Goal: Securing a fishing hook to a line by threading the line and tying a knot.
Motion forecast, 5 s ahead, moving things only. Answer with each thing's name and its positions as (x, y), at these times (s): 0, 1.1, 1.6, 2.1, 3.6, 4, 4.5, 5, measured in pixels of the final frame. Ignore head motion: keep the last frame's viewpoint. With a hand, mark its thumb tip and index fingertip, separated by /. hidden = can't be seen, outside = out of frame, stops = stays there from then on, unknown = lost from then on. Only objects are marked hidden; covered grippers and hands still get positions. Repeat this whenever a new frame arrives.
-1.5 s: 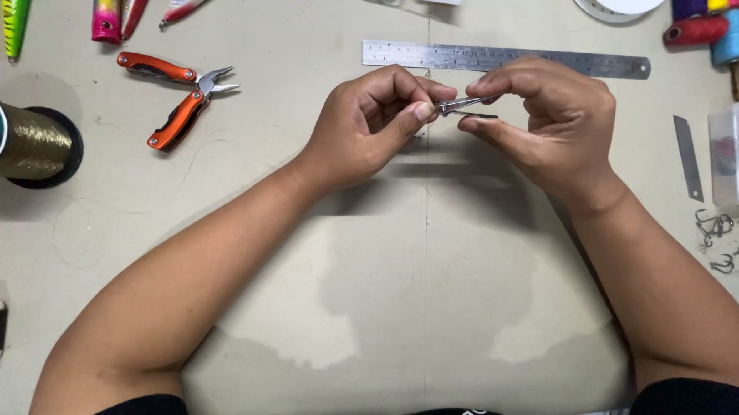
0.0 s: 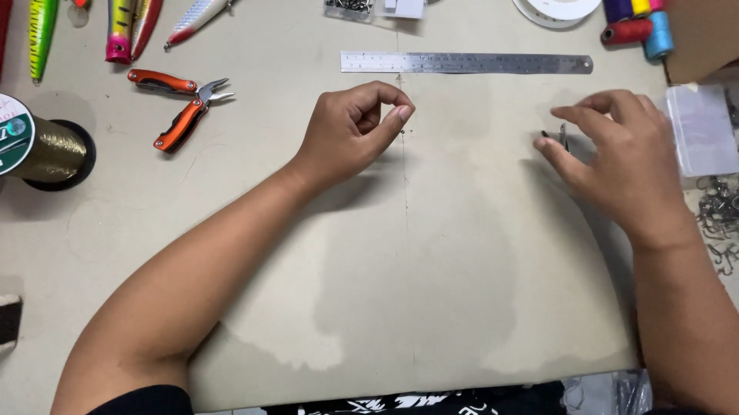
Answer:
dark fishing hook: (405, 131) (409, 171) stops
dark fishing hook: hidden hidden hidden hidden hidden (401, 27) (411, 72) (415, 78)
thin fishing line: hidden hidden hidden hidden (422, 145) (431, 145) (431, 143) (434, 133)
left hand: (403, 111)/(403, 119) (366, 155)/(362, 114) outside/(348, 0) outside outside (404, 36)/(396, 48) (409, 87)/(404, 79) (413, 91)/(408, 83)
right hand: (543, 140)/(556, 113) (414, 129)/(414, 131) (416, 126)/(413, 133) (415, 126)/(413, 132) (420, 120)/(418, 127) (437, 102)/(434, 110) stops

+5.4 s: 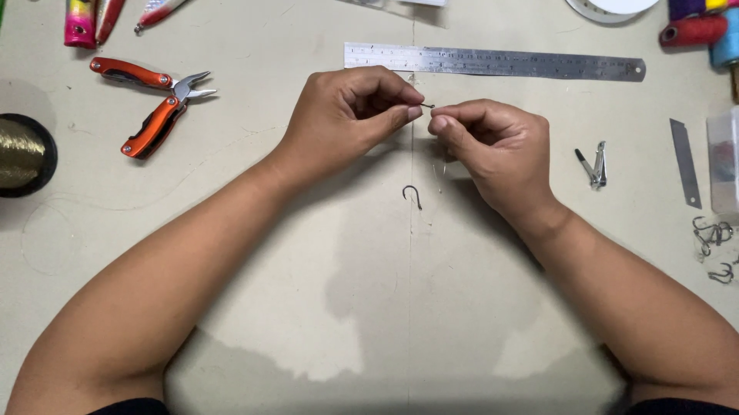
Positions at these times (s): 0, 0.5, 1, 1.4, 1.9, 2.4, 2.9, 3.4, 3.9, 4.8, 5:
dark fishing hook: (426, 106) (427, 113) (429, 119) (432, 128) (436, 137) (436, 136) (431, 130) (433, 131) (435, 127) (435, 114) (436, 117)
thin fishing line: (440, 167) (438, 175) (446, 126) (448, 131) (447, 138) (446, 138) (435, 133) (437, 136) (437, 133) (439, 121) (437, 123)
left hand: (419, 110)/(416, 106) (418, 119)/(420, 114) (416, 118)/(416, 117) (420, 126)/(421, 127) (420, 135)/(423, 138) (421, 136)/(423, 139) (422, 128)/(421, 126) (424, 131)/(423, 129) (421, 132)/(420, 129) (418, 117)/(417, 114) (418, 116)/(420, 120)
right hand: (436, 121)/(436, 121) (434, 129)/(434, 107) (475, 114)/(462, 103) (465, 113)/(465, 97) (458, 109)/(459, 94) (450, 113)/(455, 100) (447, 127)/(449, 111) (449, 124)/(451, 109) (448, 127)/(448, 110) (443, 130)/(456, 86) (445, 126)/(455, 89)

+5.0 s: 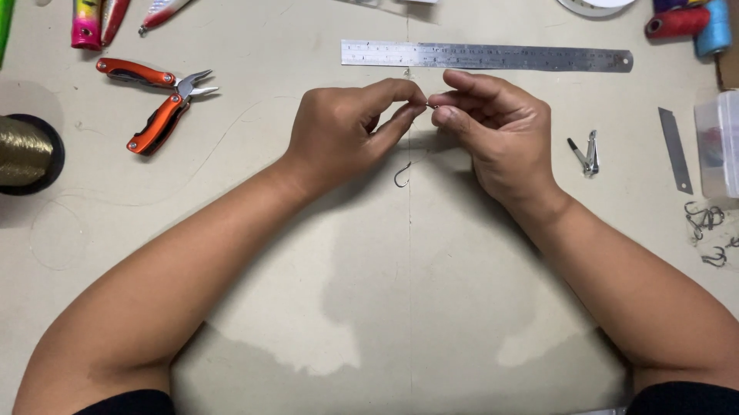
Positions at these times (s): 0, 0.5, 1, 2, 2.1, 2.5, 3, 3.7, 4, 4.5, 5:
dark fishing hook: (402, 175) (400, 164) (408, 121) hidden hidden hidden (409, 127) (409, 127) (407, 131) (405, 127) (408, 121)
dark fishing hook: (431, 106) (441, 88) (445, 86) (428, 111) (427, 112) (421, 114) (415, 118) stops
thin fishing line: (432, 112) (422, 109) (431, 98) hidden hidden hidden hidden hidden hidden (420, 144) (423, 144)
left hand: (414, 106)/(415, 109) (410, 98)/(395, 107) (415, 90)/(391, 87) (430, 118)/(436, 98) (428, 111)/(429, 104) (425, 103)/(419, 112) (419, 93)/(412, 109) (422, 88)/(411, 100) (427, 102)/(421, 111) (419, 86)/(412, 102) (427, 123)/(444, 94)
right hand: (440, 115)/(448, 79) (457, 89)/(466, 66) (464, 89)/(482, 56) (435, 114)/(457, 68) (433, 116)/(455, 69) (431, 112)/(450, 64) (429, 115)/(445, 64) stops

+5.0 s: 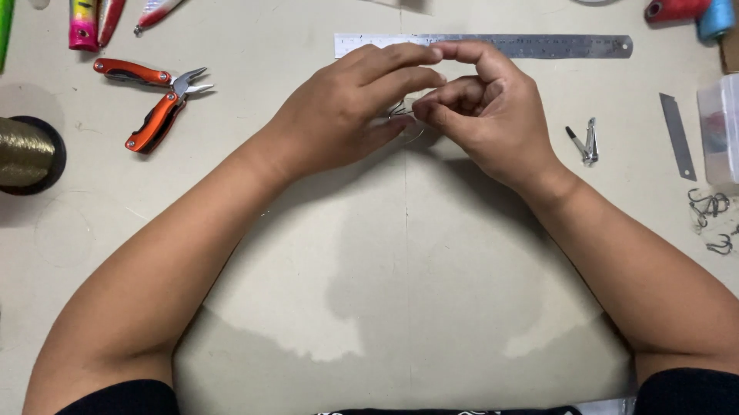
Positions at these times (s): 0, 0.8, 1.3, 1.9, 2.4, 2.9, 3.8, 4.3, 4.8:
dark fishing hook: (397, 111) (397, 114) (397, 117) (399, 124) (403, 124) (391, 125) (393, 129) (393, 129) hidden
dark fishing hook: (404, 112) (408, 93) (411, 79) (416, 81) (420, 87) (415, 78) (409, 83) (408, 85) (412, 92)
thin fishing line: (416, 135) (414, 135) (420, 89) (417, 90) (417, 96) (421, 90) (419, 85) (416, 91) (417, 97)
left hand: (419, 114)/(435, 84) (409, 100)/(404, 106) (402, 76)/(398, 84) (405, 77)/(405, 84) (403, 79)/(406, 92) (400, 73)/(405, 77) (398, 84)/(401, 89) (397, 85)/(400, 90) (404, 91)/(404, 98)
right hand: (420, 108)/(434, 54) (419, 107)/(443, 39) (439, 85)/(440, 51) (425, 100)/(423, 91) (414, 105)/(412, 115) (428, 92)/(431, 108) (428, 96)/(433, 84) (424, 101)/(426, 83) (423, 104)/(424, 96)

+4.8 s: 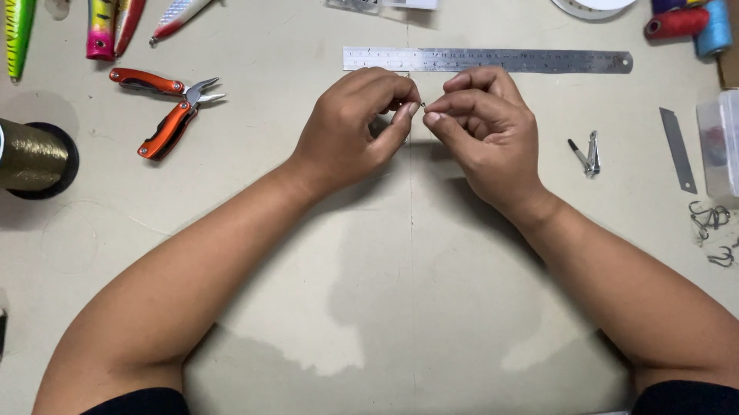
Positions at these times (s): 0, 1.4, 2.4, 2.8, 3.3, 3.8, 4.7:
thin fishing line: (425, 108) (440, 102) (441, 98) hidden hidden hidden hidden
left hand: (413, 103)/(412, 110) (409, 102)/(408, 109) (403, 98)/(407, 100) (402, 101)/(413, 111) (422, 109)/(426, 110) (422, 119)/(425, 96) (421, 124)/(420, 114)
right hand: (430, 116)/(431, 108) (470, 94)/(465, 95) (496, 95)/(485, 89) (435, 119)/(434, 111) (435, 116)/(434, 120) (432, 113)/(432, 122) (432, 118)/(430, 126)

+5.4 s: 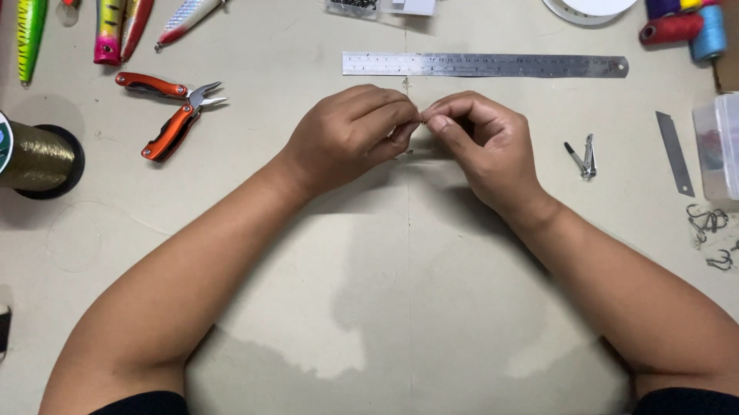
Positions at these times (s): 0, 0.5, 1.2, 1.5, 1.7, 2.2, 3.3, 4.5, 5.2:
dark fishing hook: (418, 120) (412, 106) (415, 107) (418, 112) (422, 118) (417, 107) (427, 118) (416, 102) (418, 98)
thin fishing line: hidden (425, 108) (429, 109) (431, 114) (432, 115) (421, 113) (429, 122) (405, 121) (410, 123)
left hand: (413, 122)/(416, 115) (404, 103)/(401, 108) (408, 108)/(405, 108) (402, 107)/(409, 113) (401, 112)/(414, 119) (406, 106)/(406, 109) (413, 116)/(414, 120) (403, 105)/(407, 107) (408, 99)/(411, 107)
right hand: (434, 116)/(428, 118) (439, 118)/(439, 113) (445, 113)/(447, 111) (452, 96)/(451, 103) (449, 91)/(444, 95) (427, 122)/(428, 124) (432, 101)/(430, 107) (409, 137)/(406, 138) (416, 113)/(418, 106)

